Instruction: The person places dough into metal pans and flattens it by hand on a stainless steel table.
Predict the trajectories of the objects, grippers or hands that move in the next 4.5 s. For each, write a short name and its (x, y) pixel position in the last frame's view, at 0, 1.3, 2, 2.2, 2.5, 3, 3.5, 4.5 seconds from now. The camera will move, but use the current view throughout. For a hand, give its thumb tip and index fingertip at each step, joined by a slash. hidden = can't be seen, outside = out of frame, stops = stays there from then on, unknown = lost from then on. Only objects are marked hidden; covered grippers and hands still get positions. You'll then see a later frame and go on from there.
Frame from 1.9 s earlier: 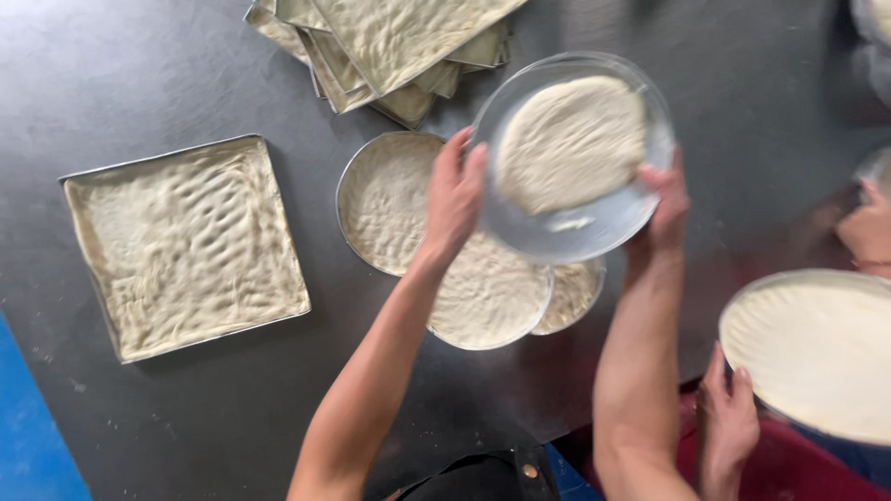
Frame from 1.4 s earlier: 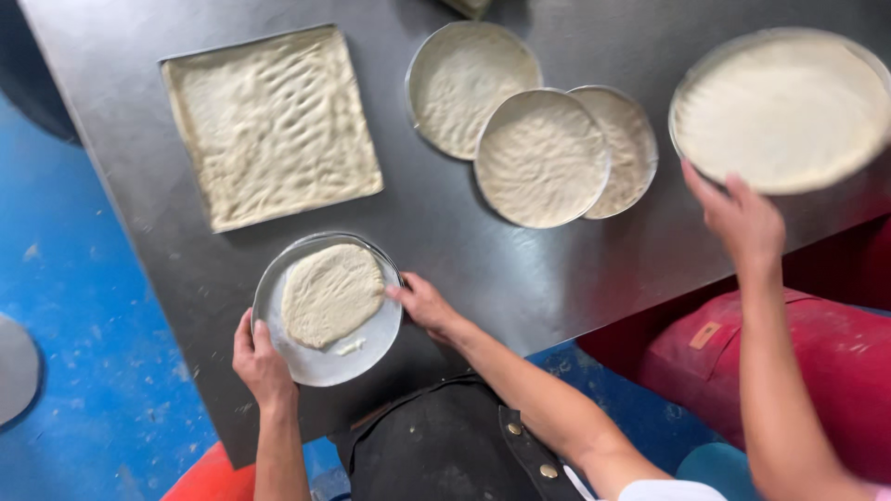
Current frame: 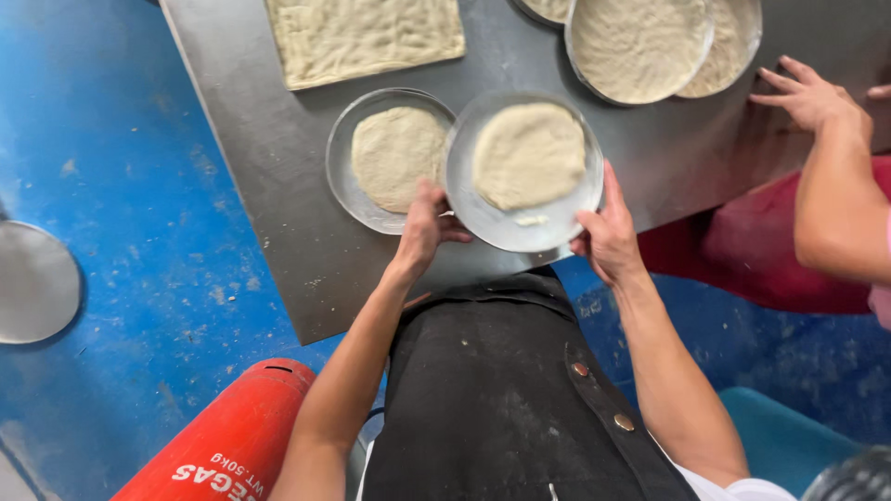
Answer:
round metal pan with dough: (525, 170) (584, 179) (579, 169) (581, 174) (579, 170) (580, 160) (574, 173) (579, 158)
left hand: (426, 177)/(464, 199) (522, 158)/(529, 144) (521, 151)/(527, 137) (521, 151)/(528, 143) (517, 154)/(525, 144) (516, 148)/(519, 139) (516, 154)/(522, 132) (518, 153)/(523, 132)
right hand: (580, 210)/(600, 156) (517, 198)/(527, 159) (528, 201)/(554, 162) (525, 181)/(551, 137) (509, 204)/(523, 163) (522, 156)/(534, 121) (553, 196)/(580, 164) (523, 164)/(538, 127)

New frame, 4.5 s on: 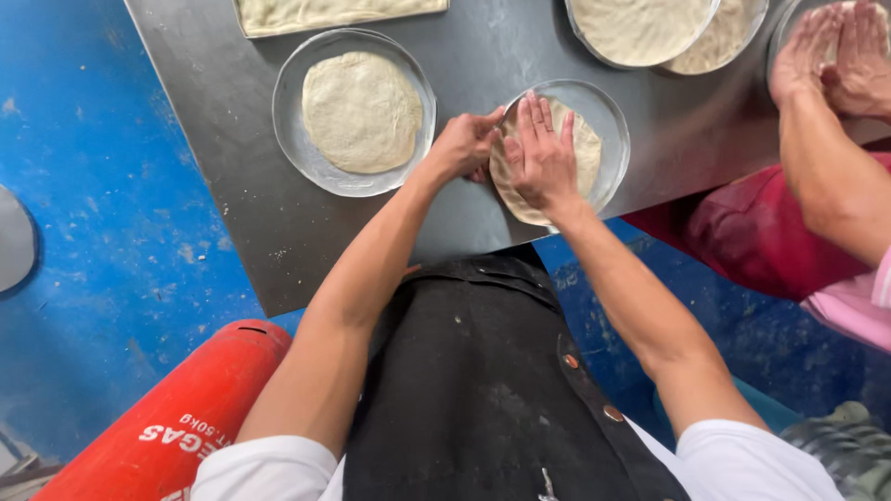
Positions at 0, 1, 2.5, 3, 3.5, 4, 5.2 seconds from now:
round metal pan with dough: (560, 153) (554, 163) (557, 156) (553, 158) (560, 153) (599, 238) (493, 159)
left hand: (498, 143)/(504, 120) (493, 148)/(502, 120) (491, 142)/(500, 114) (487, 143)/(497, 115) (491, 152)/(488, 119) (192, 261)/(173, 232) (499, 206)/(512, 161)
right hand: (503, 155)/(521, 117) (547, 184)/(577, 156) (532, 200)/(556, 163) (489, 161)/(501, 122) (524, 125)/(542, 95) (494, 207)/(512, 172) (494, 204)/(523, 165)

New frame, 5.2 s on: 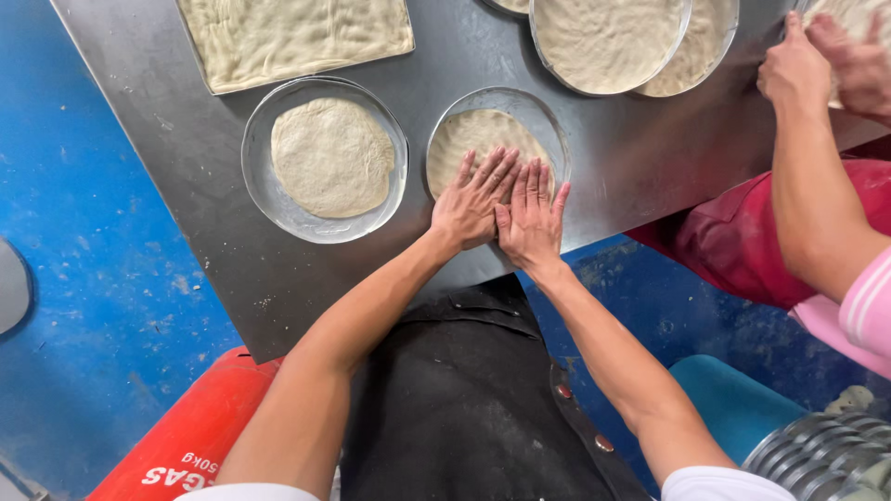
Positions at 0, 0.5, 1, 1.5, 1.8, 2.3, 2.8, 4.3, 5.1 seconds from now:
round metal pan with dough: (498, 159) (498, 185) (495, 173) (506, 155) (515, 159) (526, 151) (518, 175) (520, 194) (528, 192)
left hand: (506, 206)/(517, 160) (508, 198)/(516, 148) (442, 119)/(454, 114) (442, 114)/(440, 120) (452, 114)/(469, 106) (458, 124)/(463, 120) (454, 168)/(459, 129) (460, 167)/(471, 137) (464, 167)/(477, 138)
right hand: (501, 204)/(529, 163) (496, 182)/(518, 143) (479, 155)/(496, 113) (460, 149)/(474, 102) (449, 166)/(456, 124) (471, 129)/(487, 93) (538, 187)/(566, 154) (496, 176)/(512, 141) (474, 179)/(488, 142)

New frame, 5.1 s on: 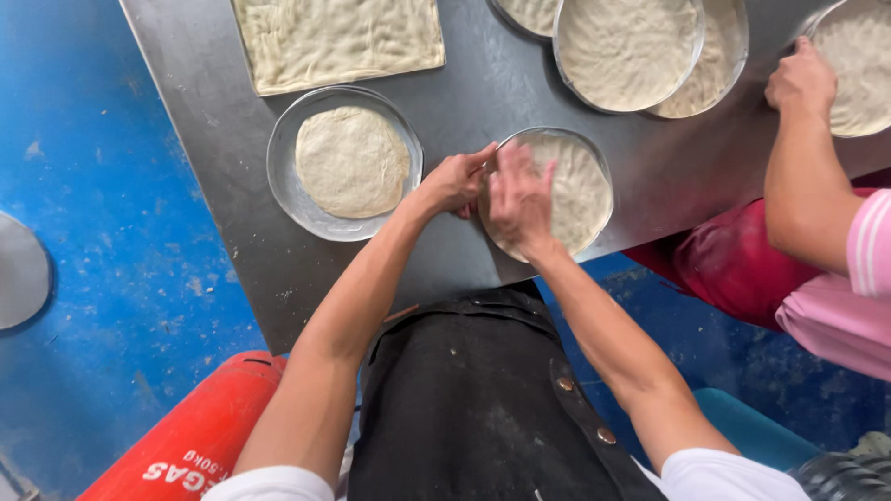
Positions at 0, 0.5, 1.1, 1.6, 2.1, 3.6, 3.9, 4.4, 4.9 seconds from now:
round metal pan with dough: (546, 195) (566, 178) (544, 197) (558, 188) (549, 196) (558, 185) (565, 190) (569, 194) (555, 194)
left hand: (483, 169)/(497, 141) (491, 167)/(499, 156) (489, 166)/(501, 149) (494, 157)/(498, 147) (488, 160)/(499, 152) (534, 233)/(526, 182) (545, 215)/(547, 167) (531, 253)/(536, 205) (547, 239)/(553, 192)
right hand: (492, 181)/(507, 146) (503, 162)/(525, 127) (496, 179)/(508, 148) (494, 188)/(507, 153) (502, 169)/(511, 144) (577, 212)/(595, 182) stops

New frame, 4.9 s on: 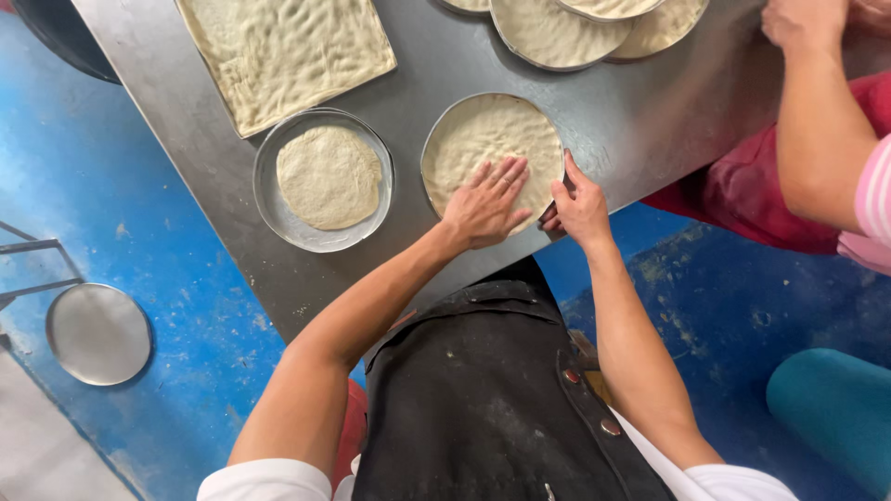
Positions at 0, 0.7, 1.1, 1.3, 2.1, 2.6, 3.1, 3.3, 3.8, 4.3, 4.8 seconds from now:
round metal pan with dough: (493, 166) (465, 159) (479, 214) (543, 219) outside stops
round metal pan with dough: (323, 180) (323, 180) (323, 180) (323, 180) (309, 189) (278, 192) (443, 169) (525, 131) (522, 165) (523, 151) (526, 171)
left hand: (526, 215)/(524, 167) (511, 191)/(501, 142) (445, 148)/(438, 119) (247, 185)/(220, 174) (278, 244)/(285, 247) (247, 241)/(242, 236) (363, 193)/(358, 181) (434, 219)/(447, 232) (451, 160)/(454, 131) stops
right hand: (553, 181)/(564, 148) (543, 177)/(551, 143) (586, 203)/(588, 176) (615, 227)/(619, 228) (556, 83)/(533, 92) (513, 162)/(502, 165) (509, 145)/(517, 115) (485, 150)/(502, 108) (465, 210)/(468, 168) (460, 188)/(467, 144) (480, 178)/(496, 133)

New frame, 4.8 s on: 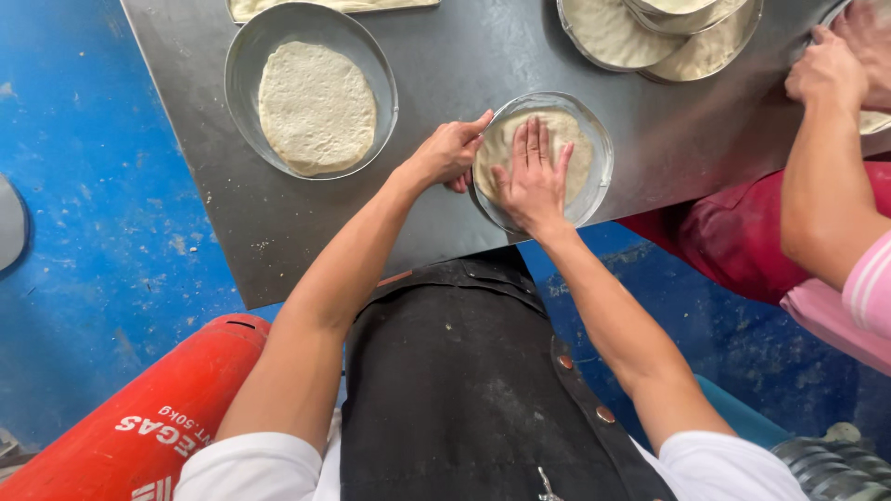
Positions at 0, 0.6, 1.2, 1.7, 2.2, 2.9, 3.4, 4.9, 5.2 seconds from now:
round metal pan with dough: (543, 163) (547, 149) (540, 181) (542, 172) (538, 167) (533, 162) (526, 173) (530, 172) (532, 157)
left hand: (479, 134)/(495, 107) (482, 130)/(494, 104) (484, 138)/(498, 126) (491, 137)/(492, 113) (482, 133)/(494, 116) (475, 135)/(484, 110) (474, 135)/(487, 117) (469, 140)/(484, 111) (469, 136)/(483, 105)
right hand: (502, 157)/(528, 116) (498, 131)/(517, 96) (490, 157)/(506, 122) (477, 176)/(497, 136) (495, 142)/(518, 111) (488, 189)/(502, 151) (481, 148)/(499, 109) (489, 145)/(509, 110) (475, 154)/(492, 116)

